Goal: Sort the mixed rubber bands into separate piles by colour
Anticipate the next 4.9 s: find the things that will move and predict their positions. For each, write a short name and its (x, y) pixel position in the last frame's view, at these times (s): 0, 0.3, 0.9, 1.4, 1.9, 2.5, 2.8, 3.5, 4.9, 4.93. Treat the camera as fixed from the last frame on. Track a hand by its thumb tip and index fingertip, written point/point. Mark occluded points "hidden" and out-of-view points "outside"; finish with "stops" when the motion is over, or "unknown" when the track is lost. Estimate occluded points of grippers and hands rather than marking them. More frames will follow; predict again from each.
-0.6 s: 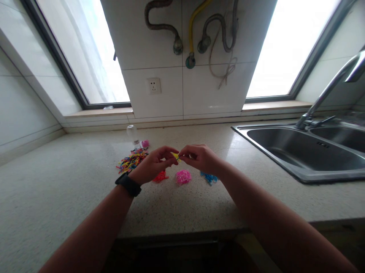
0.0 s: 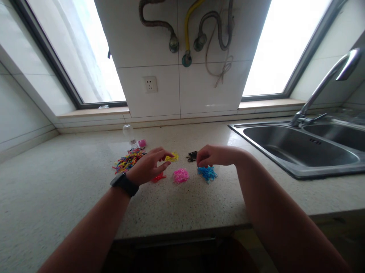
black rubber band: hidden hidden hidden hidden hidden hidden hidden (152, 151) (176, 159) (176, 159)
left hand: (170, 162)/(174, 158) (168, 162)/(171, 160) (160, 158)/(162, 157) (130, 145)/(132, 144) (128, 151)/(130, 147) (127, 152)/(127, 151) (127, 153)/(126, 153) (150, 154)/(150, 154) (174, 162)/(174, 162) (173, 162)/(174, 162)
right hand: (199, 167)/(200, 168) (212, 169)/(214, 170) (209, 162)/(213, 163) (201, 151)/(203, 152) (198, 153)/(200, 155) (197, 155)/(199, 157) (196, 156)/(197, 158) (186, 155)/(184, 155) (177, 161)/(178, 159) (177, 161)/(178, 159)

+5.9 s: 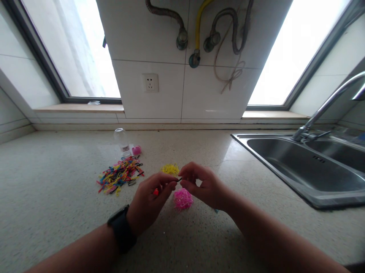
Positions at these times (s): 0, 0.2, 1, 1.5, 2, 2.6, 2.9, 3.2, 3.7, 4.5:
black rubber band: (180, 180) (178, 180) (179, 180) (178, 182) (178, 181) (178, 179) (180, 179) (185, 169) (196, 166) hidden
left hand: (173, 184)/(175, 182) (173, 185)/(175, 184) (173, 185)/(175, 182) (174, 183)/(174, 184) (175, 184)/(175, 183) (173, 180)/(174, 180) (175, 182)/(174, 182) (173, 179)/(176, 179) (167, 177)/(173, 183) (169, 181)/(174, 187)
right hand: (182, 184)/(180, 179) (182, 184)/(181, 182) (182, 183)/(182, 184) (182, 184)/(182, 184) (182, 185)/(181, 184) (181, 186)/(180, 180) (183, 183)/(179, 179) (189, 171)/(187, 170) (198, 165)/(197, 166) (201, 160)/(201, 162)

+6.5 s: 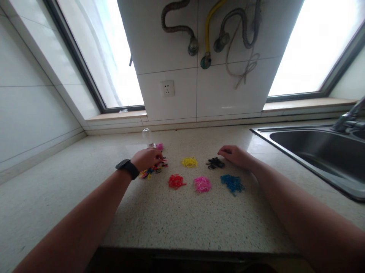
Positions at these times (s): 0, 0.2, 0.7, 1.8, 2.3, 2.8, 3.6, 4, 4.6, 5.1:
red rubber band: hidden (165, 158) (193, 163) (197, 166) (196, 165) (188, 163) (175, 175) hidden hidden hidden
left hand: (162, 160)/(161, 161) (164, 158)/(163, 160) (190, 164)/(191, 165) (195, 169)/(196, 168) (193, 168)/(195, 167) (183, 159)/(182, 165) (175, 176)/(169, 179) (208, 193)/(195, 195) (219, 229)/(203, 221) (217, 229)/(203, 222)
right hand: (219, 153)/(219, 155) (219, 153)/(218, 155) (214, 153)/(213, 155) (200, 169)/(198, 166) (200, 169)/(199, 166) (208, 159)/(206, 160) (211, 156)/(210, 158) (212, 155)/(211, 156) (180, 164)/(179, 163) (168, 165)/(169, 164)

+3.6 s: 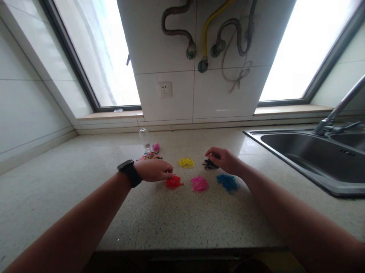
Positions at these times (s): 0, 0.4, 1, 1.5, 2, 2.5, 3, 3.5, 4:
red rubber band: hidden hidden hidden hidden hidden hidden hidden (158, 159) (196, 157)
left hand: (172, 175)/(167, 179) (205, 192)/(193, 194) (217, 226)/(201, 220) (215, 226)/(201, 221) (215, 228)/(201, 221) (216, 228)/(200, 221) (216, 227)/(201, 221) (216, 227)/(201, 221) (215, 226)/(198, 220)
right hand: (208, 156)/(206, 158) (208, 155)/(207, 156) (177, 164)/(176, 163) (165, 165)/(166, 164) (162, 167)/(166, 165) (162, 166)/(164, 164) (165, 166)/(162, 165) (164, 162)/(159, 163) (197, 158)/(198, 158)

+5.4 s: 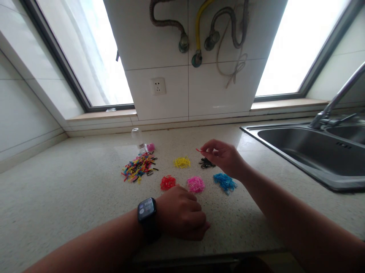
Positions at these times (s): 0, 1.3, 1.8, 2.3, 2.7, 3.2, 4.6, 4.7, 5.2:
red rubber band: (198, 150) (201, 151) (205, 148) (209, 139) (207, 139) (207, 140) (203, 147) stops
right hand: (202, 153)/(202, 152) (203, 151)/(205, 149) (205, 149)/(206, 148) (209, 143)/(208, 137) (208, 143)/(207, 135) (208, 144)/(205, 139) (204, 150)/(206, 149) stops

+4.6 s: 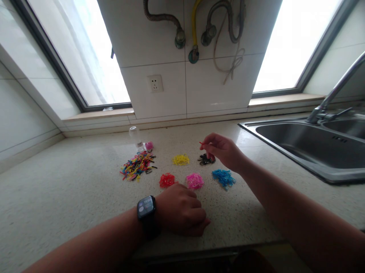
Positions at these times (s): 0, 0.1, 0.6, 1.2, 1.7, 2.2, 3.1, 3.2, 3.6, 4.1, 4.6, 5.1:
red rubber band: (201, 143) (202, 142) (203, 144) (210, 135) (214, 133) (219, 131) (206, 135) (203, 139) (182, 149) hidden hidden hidden
left hand: (208, 223)/(192, 220) (208, 222)/(192, 219) (208, 222)/(192, 220) (208, 222)/(192, 219) (207, 222)/(193, 220) (207, 222)/(192, 220) (209, 224)/(193, 220) (209, 224)/(193, 220) (210, 225)/(194, 220) (210, 226)/(194, 220) (210, 226)/(193, 220) (175, 165)/(173, 166)
right hand: (202, 146)/(204, 145) (203, 145)/(206, 145) (202, 146)/(206, 147) (210, 137)/(212, 140) (215, 132)/(217, 136) (220, 129)/(221, 133) (208, 137)/(210, 139) (204, 140)/(206, 141) (192, 157)/(184, 150) (183, 176)/(170, 169) (204, 148)/(195, 145) (211, 144)/(207, 144)

